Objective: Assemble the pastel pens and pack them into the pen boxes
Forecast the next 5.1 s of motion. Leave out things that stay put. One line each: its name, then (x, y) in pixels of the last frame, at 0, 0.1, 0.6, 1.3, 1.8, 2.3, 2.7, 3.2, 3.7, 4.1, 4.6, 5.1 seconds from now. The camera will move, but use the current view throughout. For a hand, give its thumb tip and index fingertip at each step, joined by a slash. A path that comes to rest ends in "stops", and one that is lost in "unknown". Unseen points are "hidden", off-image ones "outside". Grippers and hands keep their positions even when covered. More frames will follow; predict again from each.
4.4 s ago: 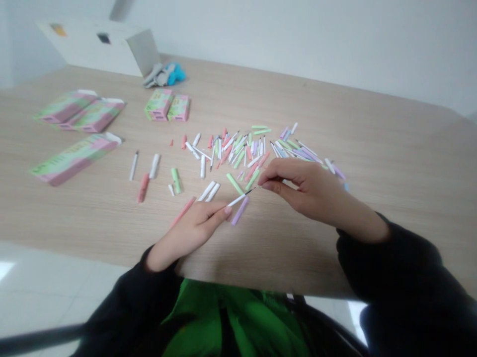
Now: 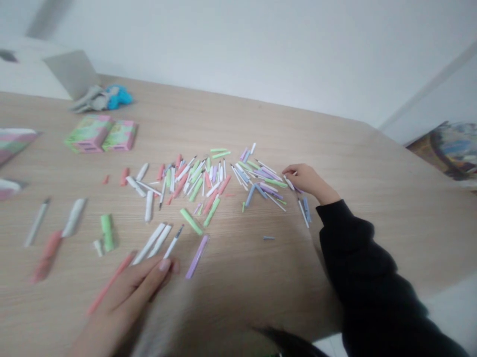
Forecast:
white pen refill with dark tip: hidden (173, 244) (174, 247) (188, 248) (190, 250) hidden hidden hidden hidden hidden hidden hidden
pastel green pen barrel: hidden hidden hidden (212, 214) (215, 221) (203, 256) (215, 242) (216, 247) (218, 252) (214, 254) (213, 260) (211, 253)
right hand: (287, 175)/(280, 176) (280, 172)/(273, 174) (250, 167)/(248, 168) (210, 217)/(208, 213) (216, 220)/(211, 218) (201, 263)/(200, 257) (210, 253)/(216, 239) (210, 257)/(215, 246) (208, 263)/(213, 253) (208, 264)/(208, 258) (209, 267)/(206, 263) (197, 269)/(200, 265)

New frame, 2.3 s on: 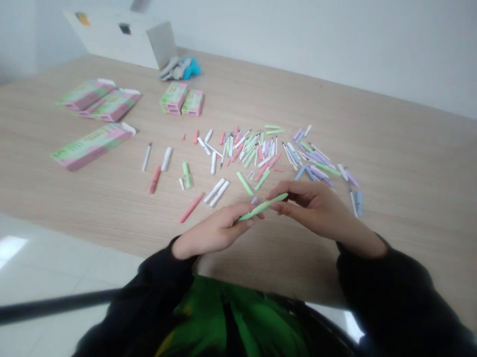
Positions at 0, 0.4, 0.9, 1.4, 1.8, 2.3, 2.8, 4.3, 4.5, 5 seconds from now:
pastel green pen barrel: (265, 205) (279, 196) (279, 201) (285, 203) (282, 203) (283, 205) (280, 200) (263, 189) (262, 183) (298, 172)
left hand: (256, 220)/(262, 223) (267, 209)/(273, 207) (267, 212)/(260, 221) (270, 219)/(264, 229) (267, 213)/(263, 229) (266, 219)/(255, 229) (266, 217)/(256, 228) (245, 217)/(251, 189) (240, 210)/(240, 182) (136, 139)/(118, 124)
right hand: (270, 206)/(266, 203) (282, 199)/(282, 194) (280, 203)/(280, 199) (282, 205)/(283, 200) (280, 206)/(282, 201) (282, 208)/(283, 202) (273, 206)/(275, 204) (257, 187)/(254, 193) (249, 185)/(252, 188) (288, 171)/(288, 174)

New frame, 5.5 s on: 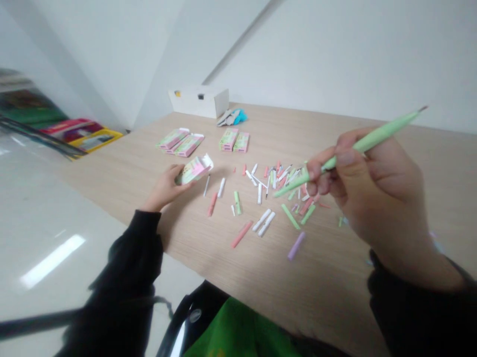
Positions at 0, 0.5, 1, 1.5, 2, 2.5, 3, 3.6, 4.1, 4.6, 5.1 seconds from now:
pastel green pen barrel: (354, 151) (351, 181) (310, 227) (322, 216) (283, 223) hidden hidden hidden hidden hidden hidden
open pink and green pen box: (194, 171) (248, 226) (256, 230) (255, 223) (258, 231) (263, 231) (264, 229) (266, 230) (266, 230) (268, 240) (270, 236)
white pen refill with dark tip: hidden hidden hidden (283, 245) (283, 245) (283, 245) (285, 243) (281, 229) (279, 227) (279, 227) (288, 243)
left hand: (197, 183)/(191, 171) (251, 246)/(245, 208) (266, 245)/(251, 212) (262, 243)/(244, 209) (270, 248)/(254, 212) (273, 251)/(257, 217) (273, 250)/(255, 216) (275, 251)/(258, 219) (273, 251)/(257, 217) (279, 258)/(268, 220) (279, 255)/(268, 221)
right hand: (334, 146)/(337, 157) (313, 187)/(319, 196) (289, 234)/(280, 233) (298, 231)/(300, 227) (279, 230)/(278, 240) (276, 226)/(265, 220) (311, 255)/(312, 257) (301, 231)/(299, 241) (325, 222)/(324, 237) (286, 225)/(285, 236) (305, 246)/(299, 249)

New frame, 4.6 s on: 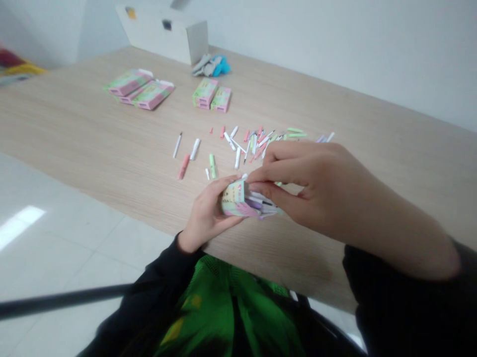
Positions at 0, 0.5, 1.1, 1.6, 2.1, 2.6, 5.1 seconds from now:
open pink and green pen box: (240, 199) (242, 196) (242, 194) (243, 196) (241, 194) (236, 201) (241, 217)
white pen refill with dark tip: (261, 199) (261, 202) (256, 200) (262, 198) (264, 190) hidden hidden
left hand: (250, 216)/(240, 179) (250, 214)/(241, 180) (249, 213)/(236, 179) (249, 214)/(237, 179) (248, 215)/(236, 178) (247, 220)/(236, 186) (235, 230)/(231, 190)
right hand: (257, 179)/(255, 192) (274, 200)/(268, 205) (273, 197)/(272, 205) (276, 199)/(278, 209) (292, 189)/(286, 221) (257, 188)/(253, 199) (252, 234)/(244, 221)

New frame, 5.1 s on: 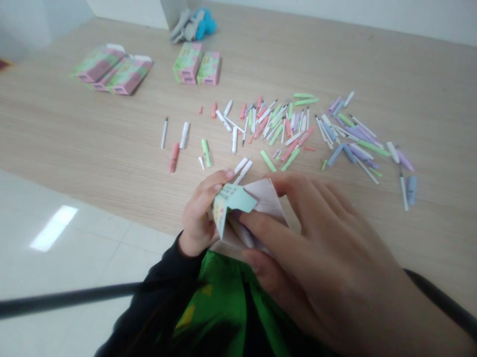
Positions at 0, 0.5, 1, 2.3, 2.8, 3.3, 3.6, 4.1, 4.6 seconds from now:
open pink and green pen box: (240, 213) (242, 212) (243, 211) (124, 139) (134, 130) (138, 128) (137, 126) (117, 143) (117, 143)
coral pink pen barrel: (174, 158) (174, 158) (174, 158) (174, 158) (174, 158) (174, 158) (174, 158) (174, 156) (170, 145)
right hand: (249, 246)/(240, 225) (260, 253)/(246, 234) (264, 274)/(249, 244) (322, 230)/(312, 221) (329, 232)/(319, 229) (319, 237)/(311, 235) (320, 245)/(310, 243) (324, 242)/(311, 242) (328, 226)/(315, 225)

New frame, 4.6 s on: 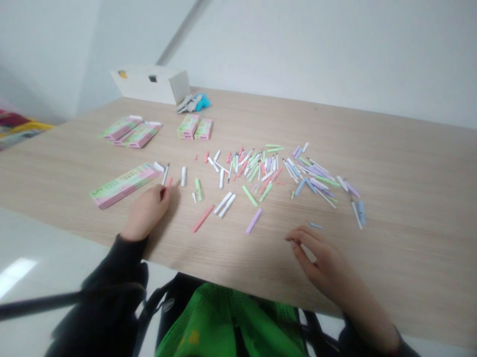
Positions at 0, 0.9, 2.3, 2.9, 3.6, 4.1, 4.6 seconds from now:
coral pink pen barrel: (169, 184) (177, 191) stops
coral pink pen barrel: hidden hidden (268, 189) (258, 194) (258, 195) (255, 191) (265, 201)
white pen refill with dark tip: hidden hidden hidden hidden (289, 166) (289, 159) (282, 176)
left hand: (172, 188)/(169, 198) (181, 194)/(174, 198) (276, 195)/(277, 195) (265, 199)/(266, 205) (266, 198)/(257, 211) (263, 194)/(257, 208) (269, 205)/(268, 215)

